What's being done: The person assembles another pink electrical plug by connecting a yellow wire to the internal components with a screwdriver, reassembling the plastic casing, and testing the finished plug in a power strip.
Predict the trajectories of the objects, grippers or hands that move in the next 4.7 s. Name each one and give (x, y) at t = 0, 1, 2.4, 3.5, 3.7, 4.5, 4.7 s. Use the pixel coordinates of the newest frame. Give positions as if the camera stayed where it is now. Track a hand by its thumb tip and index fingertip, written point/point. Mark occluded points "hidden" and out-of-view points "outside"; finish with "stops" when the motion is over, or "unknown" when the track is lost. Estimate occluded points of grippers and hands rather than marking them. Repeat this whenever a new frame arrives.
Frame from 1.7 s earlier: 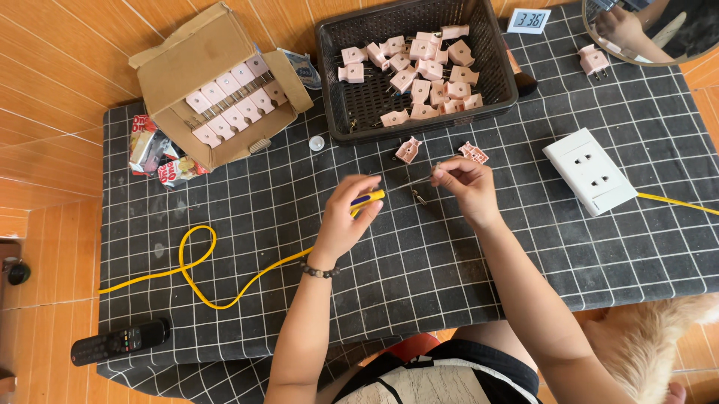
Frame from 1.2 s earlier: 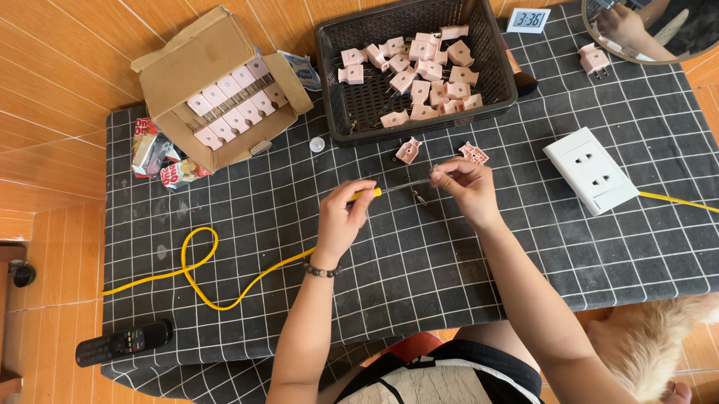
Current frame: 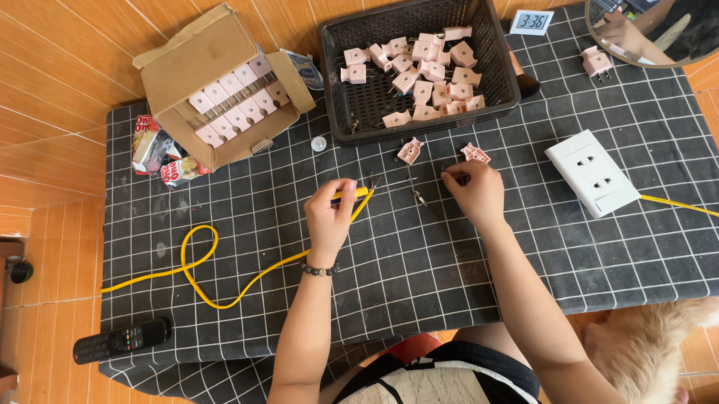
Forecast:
yellow and black screwdriver: (364, 192) (366, 194) (382, 197) (378, 195) (375, 194) (379, 193) (381, 198)
metal plug pin: (419, 198) (429, 177) (443, 174) (435, 178) stops
left hand: (352, 182)/(355, 183) (352, 184)/(356, 186) (383, 205)/(381, 193) (378, 201)/(376, 190) (367, 195)/(373, 189) (372, 194)/(377, 188) (379, 200)/(380, 182)
right hand: (444, 176)/(446, 171) (428, 181)/(432, 169) (452, 177)/(450, 158) (439, 179)/(441, 171) (432, 183)/(435, 176) (435, 178)/(437, 172) (434, 177)/(438, 171)

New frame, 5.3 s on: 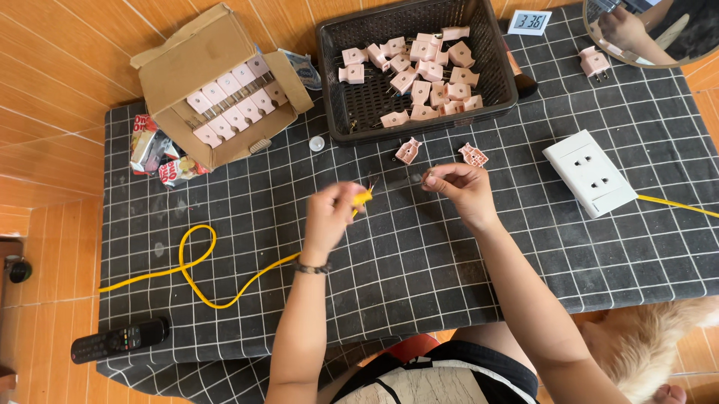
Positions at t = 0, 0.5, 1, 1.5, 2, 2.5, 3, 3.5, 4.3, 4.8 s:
yellow and black screwdriver: (366, 196) (320, 185) stops
yellow cable with stripped end: (213, 306) (213, 306) (215, 302) (217, 284) (217, 284) (217, 285) (216, 287) (212, 290) stops
metal plug pin: (424, 181) (420, 180) (420, 179) (415, 188) (414, 189) (414, 192) (410, 195) (407, 195) (417, 185) (409, 185)
left hand: (355, 188)/(365, 189) (324, 189)/(318, 180) (367, 201)/(373, 185) (398, 206)/(411, 199) (397, 208)/(414, 200) (397, 204)/(407, 194) (401, 206)/(403, 196) (401, 201)/(401, 191) (395, 197)/(397, 188) (398, 200)/(397, 198)
right hand: (425, 179)/(429, 174) (425, 178)/(427, 173) (426, 176)/(426, 173) (419, 182)/(419, 178) (419, 184)/(417, 182) (421, 183)/(417, 182) (413, 194)/(417, 187) (406, 200)/(414, 194) (426, 181)/(428, 179) (412, 191)/(418, 185)

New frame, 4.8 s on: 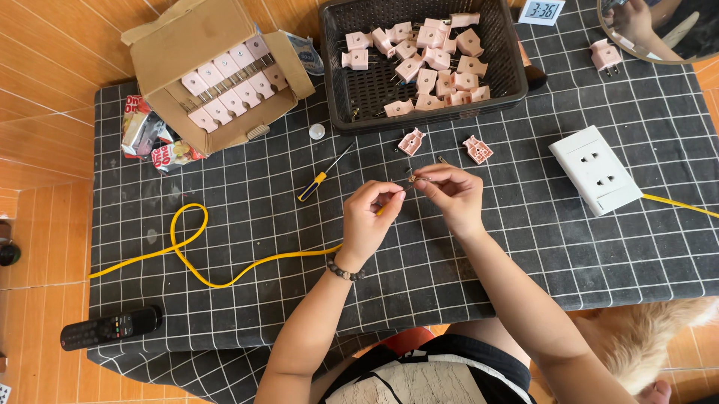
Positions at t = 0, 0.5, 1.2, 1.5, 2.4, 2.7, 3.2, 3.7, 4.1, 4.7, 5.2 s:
yellow and black screwdriver: (322, 175) (322, 175) (322, 175) (322, 175) (322, 175) (322, 175) (339, 182) (349, 196) (351, 195) (356, 197) (363, 193)
metal plug pin: (412, 177) (408, 184) (405, 189) (404, 189) (413, 195) (416, 185) (422, 179) (419, 181) (415, 186) (419, 180) (421, 178)
left hand: (402, 193)/(401, 190) (399, 194)/(398, 192) (396, 194)/(395, 192) (397, 195)/(396, 192) (404, 196)/(405, 188) (341, 176)/(340, 156) (343, 186)/(339, 174) (352, 194)/(355, 190) (354, 192)/(357, 190) (348, 189)/(355, 170) (363, 194)/(363, 183)
right hand: (416, 183)/(422, 177) (408, 192)/(413, 184) (405, 195)/(409, 190) (401, 196)/(406, 191) (413, 194)/(416, 186) (419, 185)/(422, 177) (424, 179)/(429, 172) (419, 184)/(423, 177) (414, 190)/(418, 184) (417, 183)/(420, 177) (421, 180)/(425, 174)

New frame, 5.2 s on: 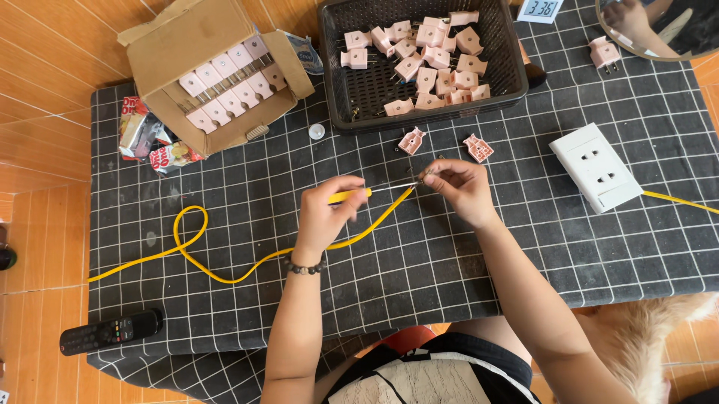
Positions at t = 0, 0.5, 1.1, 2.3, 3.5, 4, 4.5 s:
yellow and black screwdriver: (367, 192) (369, 195) (386, 207) (386, 217) (352, 185) (337, 185) (337, 185)
left hand: (365, 193)/(365, 182) (365, 196)/(372, 186) (397, 209)/(391, 203) (389, 222)/(387, 215) (359, 189)/(355, 181) (402, 204)/(400, 192) (402, 207)/(409, 194)
right hand: (422, 178)/(426, 172) (420, 181)/(422, 175) (436, 165)/(439, 160) (452, 156)/(453, 153) (450, 153)/(450, 145) (444, 156)/(445, 143) (444, 154)/(452, 142)

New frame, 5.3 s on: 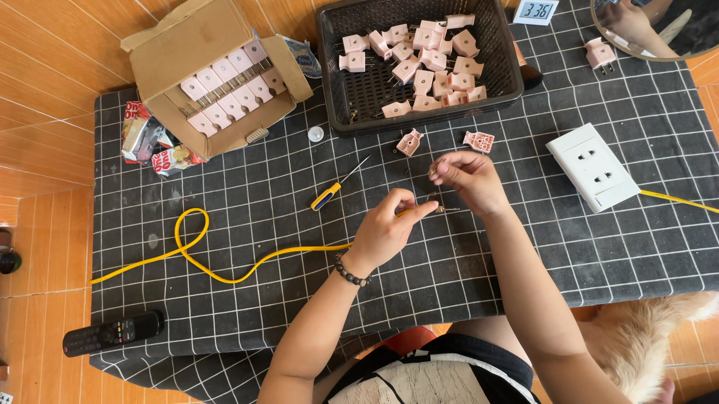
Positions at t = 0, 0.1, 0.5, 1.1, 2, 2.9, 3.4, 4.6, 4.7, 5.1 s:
metal plug pin: (434, 169) (430, 177) (429, 189) (428, 192) (420, 189) (416, 191) (414, 193) stops
metal plug pin: (444, 210) (443, 211) (439, 209) (437, 210) (433, 207) (423, 202) (421, 201) (414, 203) (414, 203) (421, 207)
left hand: (413, 210)/(434, 205) (413, 209)/(433, 205) (412, 207)/(430, 202) (408, 208)/(427, 206) (414, 210)/(429, 201) (406, 198)/(410, 194) (405, 198)/(408, 194) stops
right hand: (438, 165)/(438, 162) (434, 172)/(433, 168) (430, 183)/(430, 177) (429, 190)/(428, 184) (419, 185)/(418, 180) (417, 186)/(416, 182) (420, 191)/(415, 181) (413, 194)/(408, 185) stops

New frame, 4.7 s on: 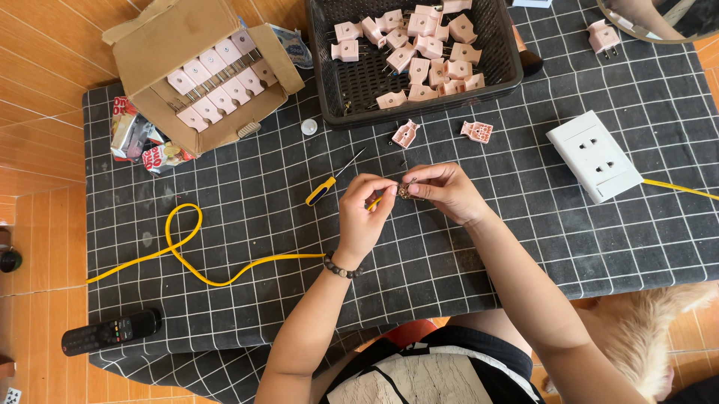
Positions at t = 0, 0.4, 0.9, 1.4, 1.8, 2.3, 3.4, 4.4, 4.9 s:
yellow and black screwdriver: (331, 181) (331, 181) (331, 181) (331, 181) (331, 181) (331, 181) (367, 175) stops
metal plug pin: (404, 187) (407, 188) (410, 187) (406, 184) (407, 180) (413, 165) (427, 155) stops
left hand: (394, 187)/(396, 183) (397, 190)/(398, 187) (398, 191)/(402, 190) (400, 192)/(402, 188) (401, 193)/(400, 187) (391, 183)/(389, 179) (366, 184)/(362, 173) (355, 181)/(360, 183) (363, 184)/(367, 167)
right hand: (409, 188)/(404, 178) (410, 188)/(405, 178) (412, 183)/(409, 176) (407, 185)/(407, 175) (407, 177)/(410, 168) (414, 162)/(417, 155) (433, 152)/(433, 146) (424, 162)/(426, 156) (424, 160)/(427, 154)

